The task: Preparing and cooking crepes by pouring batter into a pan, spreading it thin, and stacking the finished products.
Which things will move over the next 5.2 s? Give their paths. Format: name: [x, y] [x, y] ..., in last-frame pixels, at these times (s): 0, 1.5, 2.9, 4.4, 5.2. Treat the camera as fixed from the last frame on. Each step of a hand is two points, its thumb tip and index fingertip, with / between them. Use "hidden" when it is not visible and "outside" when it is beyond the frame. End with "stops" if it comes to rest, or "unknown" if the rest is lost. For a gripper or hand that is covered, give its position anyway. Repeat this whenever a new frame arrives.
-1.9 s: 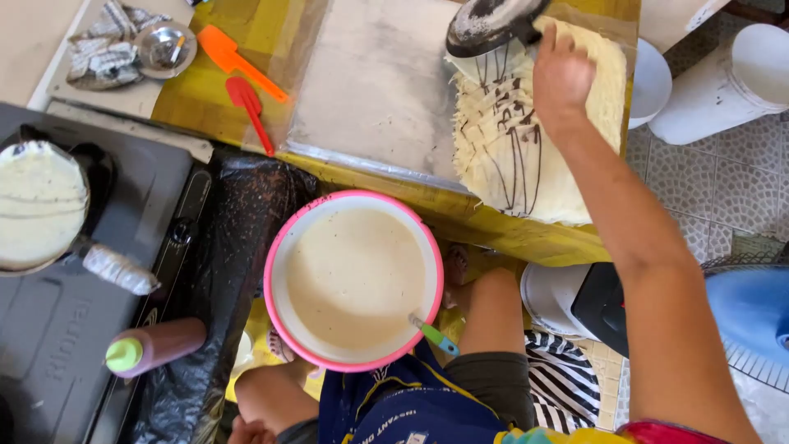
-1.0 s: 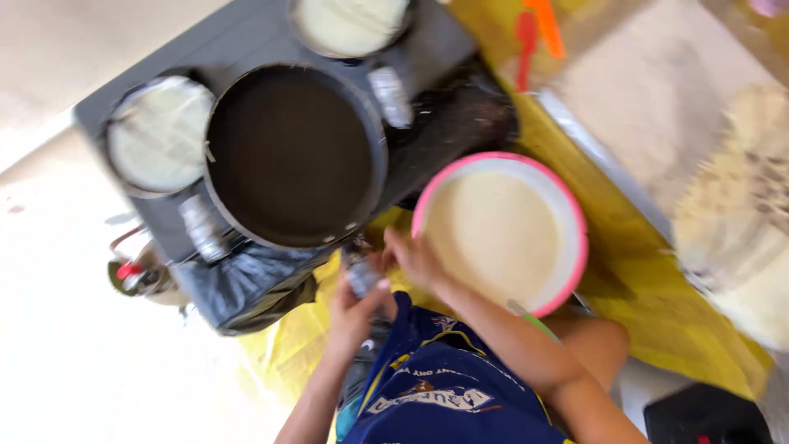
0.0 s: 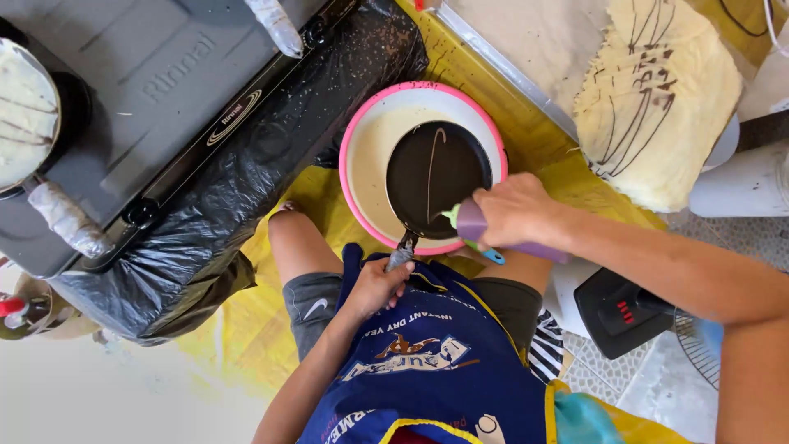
black frying pan with wrapped handle: [438, 180] outside outside [422, 145] [408, 89]
squeeze bottle with green cap: [505, 229] [253, 127] stops
ladle with green handle: [486, 252] [486, 252] [486, 252] [491, 170] [494, 148]
left hand: [412, 265]/[405, 279] [437, 50]/[429, 35] [457, 87]/[443, 32] [392, 209]/[386, 229] [403, 199]/[408, 215]
right hand: [478, 251]/[484, 208] [689, 225]/[679, 224] [703, 231]/[725, 229] [555, 220]/[550, 198] [576, 210]/[563, 187]

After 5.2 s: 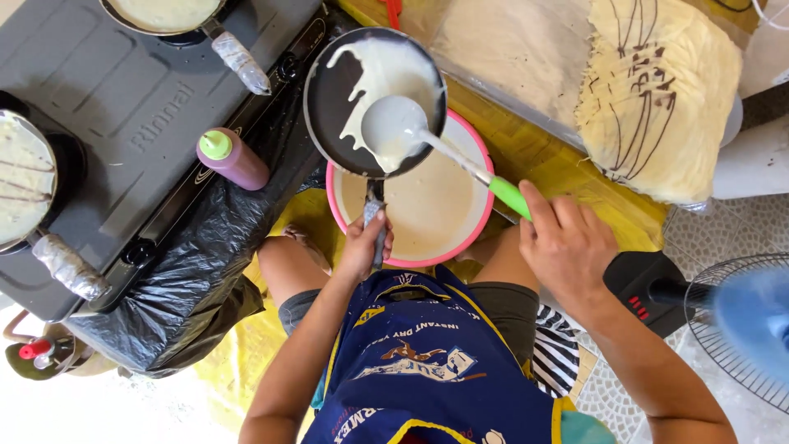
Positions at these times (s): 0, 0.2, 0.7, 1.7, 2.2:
black frying pan with wrapped handle: [375, 105] [417, 129] [444, 182] [455, 161] [444, 166]
ladle with green handle: [454, 155] [447, 159] [474, 162] [468, 168] [488, 170]
left hand: [383, 211]/[390, 225] [389, 202]/[397, 226] [404, 241]/[397, 258] [414, 260]/[412, 271] [405, 250]/[400, 262]
right hand: [542, 208]/[524, 187] [524, 209]/[510, 185] [522, 218]/[524, 192] [536, 222]/[536, 196] [543, 223]/[549, 202]

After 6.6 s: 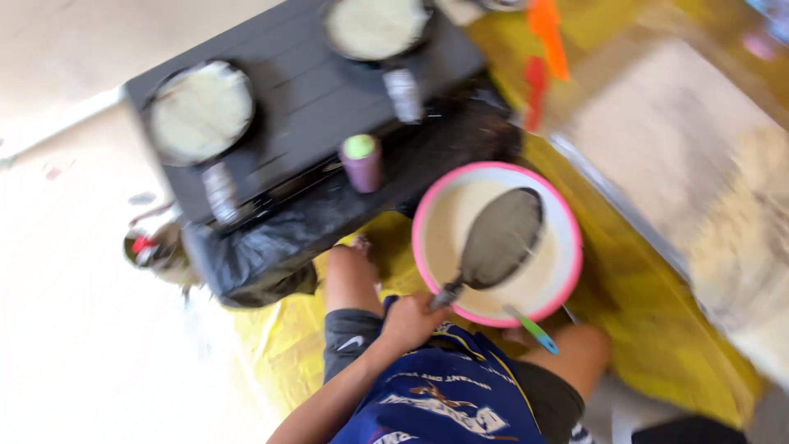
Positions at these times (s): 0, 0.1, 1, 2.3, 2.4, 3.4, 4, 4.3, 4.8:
black frying pan with wrapped handle: [502, 239] [497, 241] [233, 112] hidden hidden [205, 122] stops
black frying pan with wrapped handle: [200, 113] [200, 113] [223, 26] outside outside [225, 213] [477, 251] [486, 244] [285, 182]
squeeze bottle with green cap: [361, 163] [361, 163] [361, 163] [361, 163] [361, 163] [361, 157] [539, 249] [559, 282] [405, 176]
left hand: [453, 310]/[430, 311] [452, 311]/[437, 322] [245, 182]/[260, 199] unknown

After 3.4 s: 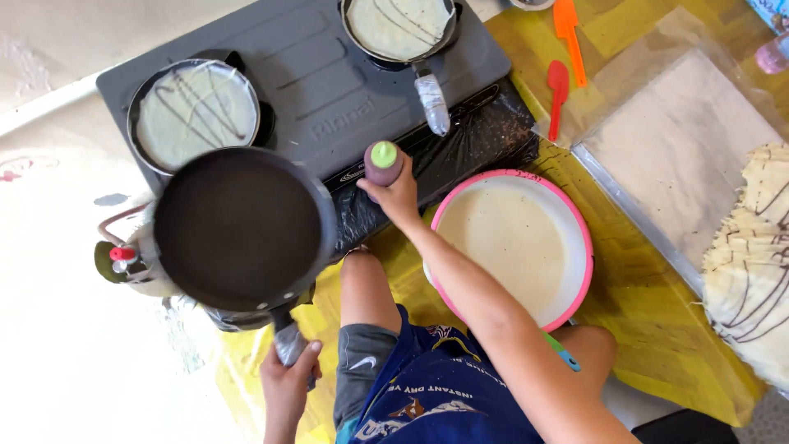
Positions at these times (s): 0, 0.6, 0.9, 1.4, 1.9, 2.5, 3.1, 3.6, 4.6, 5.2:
black frying pan with wrapped handle: [243, 231] [510, 267] [521, 261] [309, 195] [421, 219] [496, 232] [511, 223] [490, 207] [558, 242] [556, 207]
squeeze bottle with green cap: [383, 165] [572, 264] [601, 302] [434, 185] [382, 171] stops
ladle with green handle: [558, 350] [558, 350] [558, 350] hidden hidden [608, 289] [576, 271] [596, 232] [601, 247] [639, 297]
left hand: [318, 342]/[308, 347] [471, 345]/[453, 354] [485, 340]/[464, 350] [339, 318]/[335, 325] [402, 330]/[384, 335] [450, 289]/[413, 288] [467, 273]/[450, 287] [458, 288]/[456, 303] [489, 300]/[472, 310] [494, 293]/[487, 303]
right hand: [360, 183]/[393, 151] [550, 296]/[557, 253] [579, 321]/[602, 283] [418, 207]/[449, 169] [485, 291]/[497, 274] [641, 318]/[640, 321] [620, 336]/[626, 309] [643, 307]/[651, 281] [623, 319]/[635, 298] [693, 395]/[710, 374]

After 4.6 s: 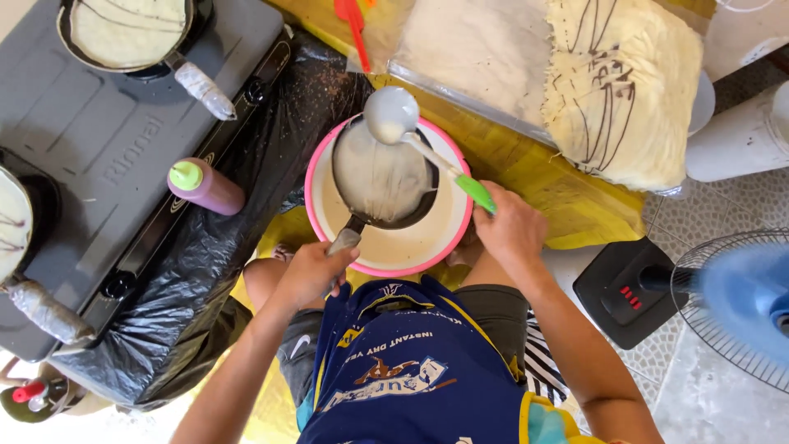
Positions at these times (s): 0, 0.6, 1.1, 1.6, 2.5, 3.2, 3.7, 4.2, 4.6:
black frying pan with wrapped handle: [385, 170] [365, 139] [382, 164] [388, 182] [376, 181] [320, 109] [144, 13] [156, 24] [156, 24]
black frying pan with wrapped handle: [127, 30] [127, 30] [127, 30] [127, 30] [127, 30] outside outside outside outside
ladle with green handle: [432, 154] [468, 184] [454, 155] [460, 152] [441, 245] [457, 247] stops
left hand: [354, 254]/[345, 270] [353, 246]/[357, 257] [357, 250]/[356, 265] [360, 259]/[357, 274] [326, 260]/[318, 260] [316, 205]/[323, 224] [196, 69]/[217, 86] [320, 212]/[358, 232] [351, 223]/[374, 239]
right hand: [476, 208]/[480, 184] [539, 245]/[537, 221] [507, 209]/[514, 186] [503, 205]/[511, 182] [459, 255]/[456, 250] [170, 48]/[170, 71] [451, 95]/[448, 122] [636, 114]/[644, 103] [650, 76]/[665, 41]

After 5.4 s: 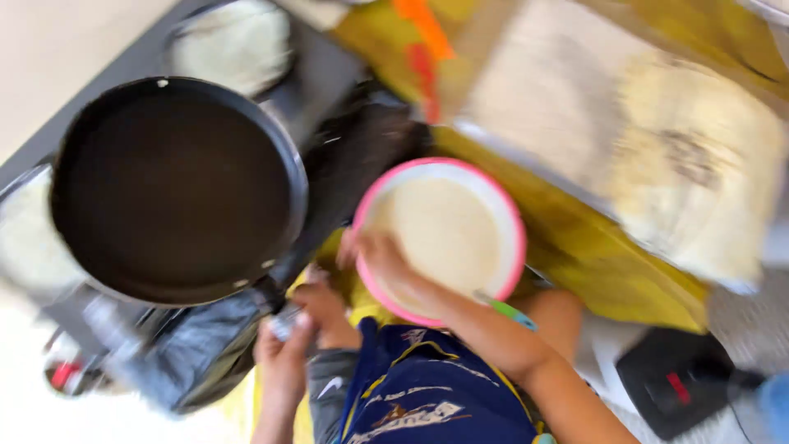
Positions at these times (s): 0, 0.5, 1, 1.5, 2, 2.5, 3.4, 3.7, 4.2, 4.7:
black frying pan with wrapped handle: [179, 191] [202, 290] [437, 265] [377, 246] [88, 315] [379, 246] [424, 229] [393, 218] [396, 198] [441, 248]
squeeze bottle with green cap: [294, 227] [313, 232] [505, 299] [490, 242] [269, 222] stops
ladle with green handle: [503, 310] [503, 310] [503, 310] [503, 310] [503, 310] [497, 288] [481, 258] [472, 219] [466, 234] [480, 237]
left hand: [306, 320]/[299, 311] [275, 379]/[275, 406] [422, 338]/[416, 352] [374, 341]/[373, 352] [240, 407]/[238, 406] [370, 328]/[352, 346] [394, 280]/[388, 299] [375, 271]/[375, 294] [399, 287]/[408, 301] [410, 287]/[406, 308]
right hand: [350, 238]/[343, 263] [295, 249]/[313, 197] [485, 323]/[488, 279] [450, 245]/[486, 196] [256, 255]/[277, 194] [505, 293]/[510, 299] [535, 299]/[535, 274] [538, 270]/[527, 245] [542, 283]/[527, 261] [525, 288]/[527, 260]

